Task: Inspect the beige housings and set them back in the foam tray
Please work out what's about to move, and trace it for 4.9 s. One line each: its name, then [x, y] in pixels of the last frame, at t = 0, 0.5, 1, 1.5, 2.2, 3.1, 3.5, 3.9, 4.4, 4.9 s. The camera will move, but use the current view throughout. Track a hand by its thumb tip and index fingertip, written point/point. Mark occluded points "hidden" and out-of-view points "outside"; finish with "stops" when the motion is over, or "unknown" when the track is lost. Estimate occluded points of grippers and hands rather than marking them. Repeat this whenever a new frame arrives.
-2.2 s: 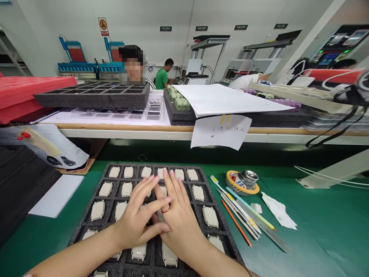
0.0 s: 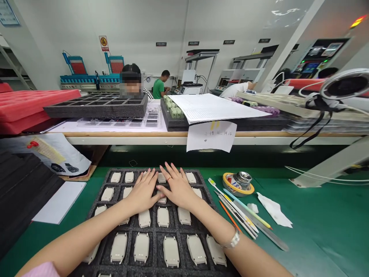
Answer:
beige housing: [146, 176] [146, 176] [146, 176] [146, 176] [148, 178] [158, 195] [156, 189] [155, 194] [155, 196] [151, 189]
left hand: [163, 193]/[159, 173] [162, 188]/[160, 173] [163, 194]/[159, 175] [153, 193]/[150, 179] [152, 178]/[151, 172] [156, 191]/[161, 193] [153, 183]/[159, 179] [154, 185]/[161, 188] [153, 188]/[163, 188] [151, 189]/[151, 181]
right hand: [159, 186]/[161, 167] [159, 181]/[159, 169] [156, 185]/[158, 171] [156, 190]/[160, 178] [157, 188]/[159, 170] [151, 209]/[154, 179] [162, 223]/[161, 180] [152, 206]/[152, 179] [151, 206]/[160, 175] [158, 206]/[161, 179]

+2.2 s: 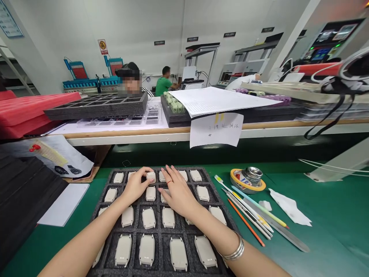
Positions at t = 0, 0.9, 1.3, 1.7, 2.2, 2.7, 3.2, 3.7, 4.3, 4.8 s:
beige housing: [150, 177] [160, 194] [158, 188] [157, 193] [157, 194] [152, 188] [154, 190] [151, 182] [148, 174] [151, 176]
left hand: [155, 177]/[153, 171] [158, 190]/[164, 192] [154, 182]/[161, 178] [155, 184]/[163, 187] [154, 187]/[166, 187] [152, 188]/[153, 179] [159, 195]/[151, 183] [153, 179]/[149, 178] [152, 175]/[145, 167] [149, 174]/[153, 170]
right hand: [161, 187]/[161, 169] [153, 209]/[155, 177] [165, 225]/[163, 178] [155, 206]/[153, 177] [154, 206]/[161, 173] [161, 206]/[162, 176] [162, 192]/[161, 189] [172, 180]/[167, 181] [175, 167]/[173, 179] [171, 167]/[171, 179]

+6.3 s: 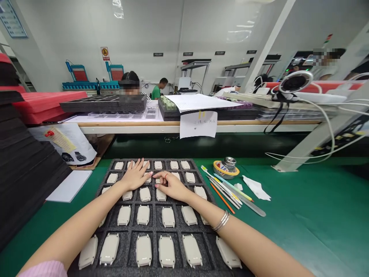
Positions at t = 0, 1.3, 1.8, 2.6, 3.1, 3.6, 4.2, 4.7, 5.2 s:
black foam tray: [153, 202] hidden hidden [150, 174] stops

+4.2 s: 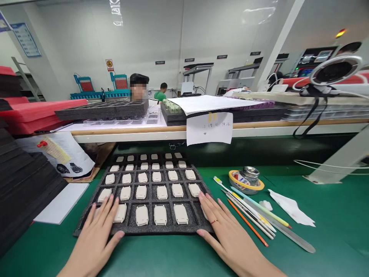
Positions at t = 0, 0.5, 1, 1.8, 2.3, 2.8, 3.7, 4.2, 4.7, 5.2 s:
beige housing: [160, 215] [160, 215] [160, 215] [160, 215] [160, 215] [159, 219] [169, 230] [165, 223] [161, 210] [159, 212]
left hand: [121, 229]/[119, 201] [135, 224]/[131, 194] [174, 227]/[165, 193] [146, 228]/[148, 199] [163, 216]/[162, 209] [162, 215]/[162, 209] [167, 222]/[168, 226] [161, 208]/[169, 213] [163, 208]/[166, 200] [169, 224]/[165, 197]
right hand: [196, 227]/[198, 196] [179, 231]/[180, 196] [165, 227]/[161, 195] [175, 219]/[180, 191] [165, 219]/[171, 192] [166, 223]/[165, 192] [167, 243]/[166, 212] [164, 239]/[165, 206] [181, 214]/[181, 207] [179, 209]/[177, 202]

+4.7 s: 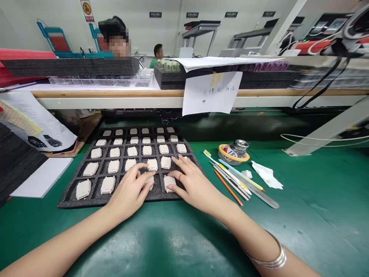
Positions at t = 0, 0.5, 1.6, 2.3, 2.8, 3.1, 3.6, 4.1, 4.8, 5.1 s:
beige housing: hidden hidden [133, 186] [155, 196] [153, 194] [129, 176] [128, 187] hidden hidden hidden
left hand: [151, 180]/[155, 172] [156, 194]/[154, 169] [131, 177]/[127, 181] [152, 176]/[158, 186] [154, 188]/[159, 178] [133, 167]/[135, 169] [132, 174]/[132, 177] [151, 193]/[156, 183] [156, 195]/[159, 177] [157, 199]/[160, 174]
right hand: [169, 184]/[169, 178] [167, 180]/[166, 174] [171, 186]/[168, 170] [155, 213]/[155, 178] [154, 210]/[152, 178] [163, 187]/[159, 166] [168, 181]/[163, 176] [174, 189]/[167, 177] [183, 166]/[178, 165] [196, 181]/[193, 175]

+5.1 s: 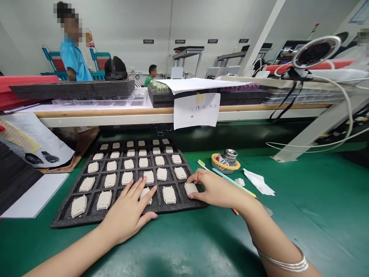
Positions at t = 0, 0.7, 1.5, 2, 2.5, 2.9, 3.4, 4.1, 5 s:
beige housing: [191, 189] [191, 190] [172, 198] [172, 199] [167, 192] [192, 162] [189, 193] hidden hidden
beige housing: [127, 178] [127, 178] [127, 178] [127, 178] [127, 178] [127, 178] [127, 178] [131, 178] [168, 203]
left hand: [154, 212]/[156, 187] [151, 180]/[151, 172] [167, 189]/[180, 199] [164, 188]/[178, 200] [169, 194]/[174, 194] [171, 227]/[175, 195] [169, 221]/[175, 195] [134, 178]/[128, 178] [166, 193]/[164, 215]
right hand: [191, 192]/[189, 186] [191, 197]/[188, 185] [169, 210]/[178, 181] [169, 214]/[191, 176] [169, 202]/[166, 181] [191, 170]/[193, 150] [191, 196]/[183, 188] [168, 199]/[163, 190] [165, 225]/[169, 181]

